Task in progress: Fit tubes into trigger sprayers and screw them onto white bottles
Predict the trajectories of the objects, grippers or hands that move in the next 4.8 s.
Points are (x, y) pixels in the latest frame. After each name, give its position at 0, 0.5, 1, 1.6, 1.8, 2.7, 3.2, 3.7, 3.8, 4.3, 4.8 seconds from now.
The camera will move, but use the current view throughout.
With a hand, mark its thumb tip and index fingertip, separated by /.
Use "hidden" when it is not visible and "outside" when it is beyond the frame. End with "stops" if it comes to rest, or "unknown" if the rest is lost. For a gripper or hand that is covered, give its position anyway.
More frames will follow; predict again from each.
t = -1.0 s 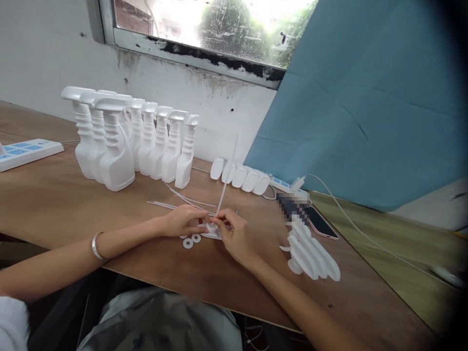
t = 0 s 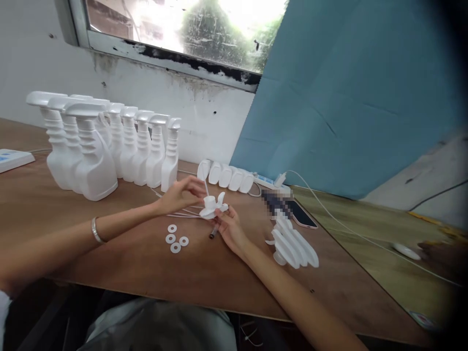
white trigger sprayer: (214, 208) (221, 207) (239, 203) (257, 205) (256, 204) (257, 203) (248, 204) (236, 206) (236, 206) (233, 209) (230, 209)
thin white dip tube: (205, 185) (184, 171) (195, 174) (234, 174) (231, 173) (228, 176) (224, 192) hidden hidden hidden hidden
white plastic bottle: (203, 170) (209, 168) (200, 165) (145, 137) (143, 138) (145, 146) (159, 165) (179, 186) (179, 188) (178, 192) (177, 191)
left hand: (204, 200)/(203, 188) (208, 174)/(206, 161) (199, 161)/(193, 150) (104, 125)/(103, 116) (100, 128)/(102, 121) (101, 134)/(104, 130) (126, 144)/(129, 143) (152, 166)/(154, 165) (154, 168)/(156, 169) (155, 172)/(157, 174) (153, 172)/(156, 173)
right hand: (218, 211)/(222, 207) (226, 208)/(227, 206) (243, 200)/(239, 196) (262, 201)/(260, 198) (260, 201)/(258, 197) (262, 201)/(259, 196) (250, 201)/(251, 196) (223, 212)/(232, 199) (224, 210)/(233, 198) (218, 213)/(228, 201) (216, 213)/(223, 203)

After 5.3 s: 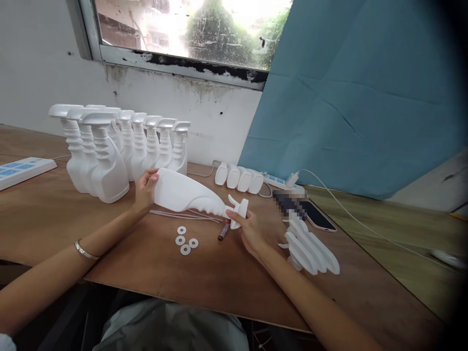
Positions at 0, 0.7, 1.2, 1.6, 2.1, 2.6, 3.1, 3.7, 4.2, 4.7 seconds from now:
white trigger sprayer: (238, 213) (234, 213) (236, 212) (235, 213) (223, 224) (224, 221) (140, 133) (124, 122) stops
white plastic bottle: (184, 192) (179, 189) (182, 191) (183, 191) (161, 213) (162, 214) (133, 188) (130, 178) stops
left hand: (158, 174)/(160, 173) (151, 175)/(151, 172) (154, 174)/(155, 175) (156, 175)/(157, 171) (205, 231)/(217, 212) (199, 221)/(213, 207) (145, 174)/(128, 149) (135, 159)/(116, 138) (136, 163)/(113, 138) (176, 216)/(183, 215)
right hand: (228, 211)/(229, 208) (225, 212)/(225, 207) (224, 214)/(227, 209) (225, 212)/(227, 209) (211, 227)/(214, 219) (218, 218)/(216, 215) (231, 209)/(224, 211) (212, 228)/(207, 213) (223, 219)/(218, 216) (284, 212)/(289, 210)

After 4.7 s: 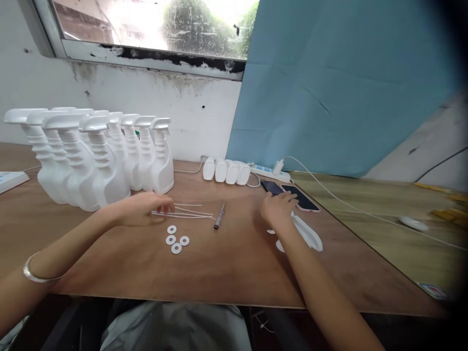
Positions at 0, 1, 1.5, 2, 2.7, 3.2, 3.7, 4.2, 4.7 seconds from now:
white trigger sprayer: (285, 210) (196, 218) (193, 225) (191, 226) stops
thin white dip tube: (183, 215) hidden hidden hidden hidden hidden hidden (178, 206) (236, 181)
white ring washer: (170, 240) (176, 222) (185, 218) (189, 222) hidden hidden hidden hidden hidden
left hand: (162, 216)/(169, 215) (177, 219)/(183, 220) (189, 220)/(196, 217) (190, 234)/(189, 220) (190, 238)/(187, 233) (190, 237)/(188, 228) (190, 237)/(191, 227) (190, 236)/(193, 222) (193, 236)/(197, 221)
right hand: (270, 200)/(275, 197) (202, 223)/(206, 217) (199, 232)/(196, 221) (198, 235)/(194, 222) (195, 234)/(191, 230) (196, 229)/(192, 223) (209, 220)/(201, 217) (214, 212)/(211, 213) (197, 219)/(203, 217)

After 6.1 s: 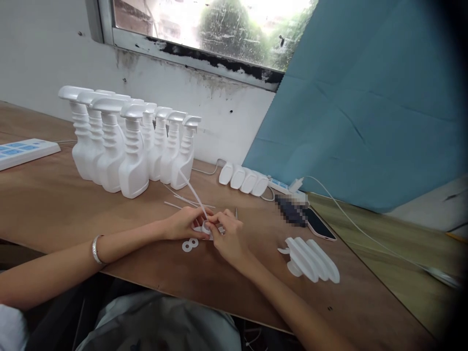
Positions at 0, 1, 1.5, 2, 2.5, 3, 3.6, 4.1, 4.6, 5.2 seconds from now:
white trigger sprayer: (207, 230) (239, 202) (242, 202) (256, 205) (272, 209) (275, 209) (257, 206) (248, 208) (244, 209) (243, 210)
thin white dip tube: (194, 193) (210, 156) (213, 155) (229, 163) (243, 169) (249, 174) hidden hidden hidden hidden
white plastic bottle: (226, 174) (226, 174) (230, 172) (221, 159) (172, 130) (163, 135) (201, 176) (186, 189) stops
left hand: (209, 240)/(213, 221) (218, 202)/(233, 185) (231, 175)/(227, 166) (218, 160)/(216, 150) (131, 116)/(129, 112) (119, 122)/(117, 115) (177, 153)/(176, 148) (169, 168)/(166, 170) (165, 171)/(165, 173) (169, 174)/(173, 177)
right hand: (211, 223)/(207, 226) (246, 202)/(245, 203) (250, 200)/(249, 201) (265, 200)/(259, 200) (282, 205)/(279, 202) (284, 207)/(283, 205) (270, 196)/(265, 199) (234, 213)/(245, 201) (230, 216)/(240, 203) (233, 208)/(236, 205)

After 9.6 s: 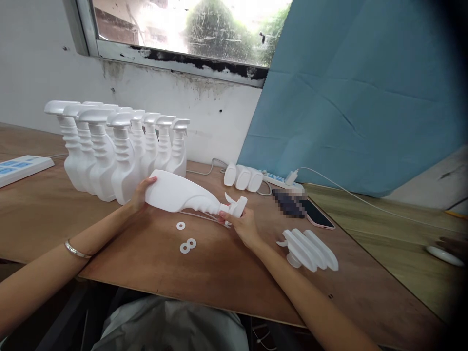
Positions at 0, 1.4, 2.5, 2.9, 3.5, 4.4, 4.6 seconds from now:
white trigger sprayer: (235, 209) (235, 207) (237, 207) (179, 131) (148, 130) (146, 126) (146, 125)
white plastic bottle: hidden (179, 192) (173, 195) (173, 186) (140, 186) (147, 182) (148, 181)
right hand: (221, 211)/(223, 208) (229, 201)/(224, 209) (248, 200)/(224, 211) (245, 199)/(228, 206) (208, 222)/(202, 209) (217, 219)/(210, 217) (224, 213)/(218, 206)

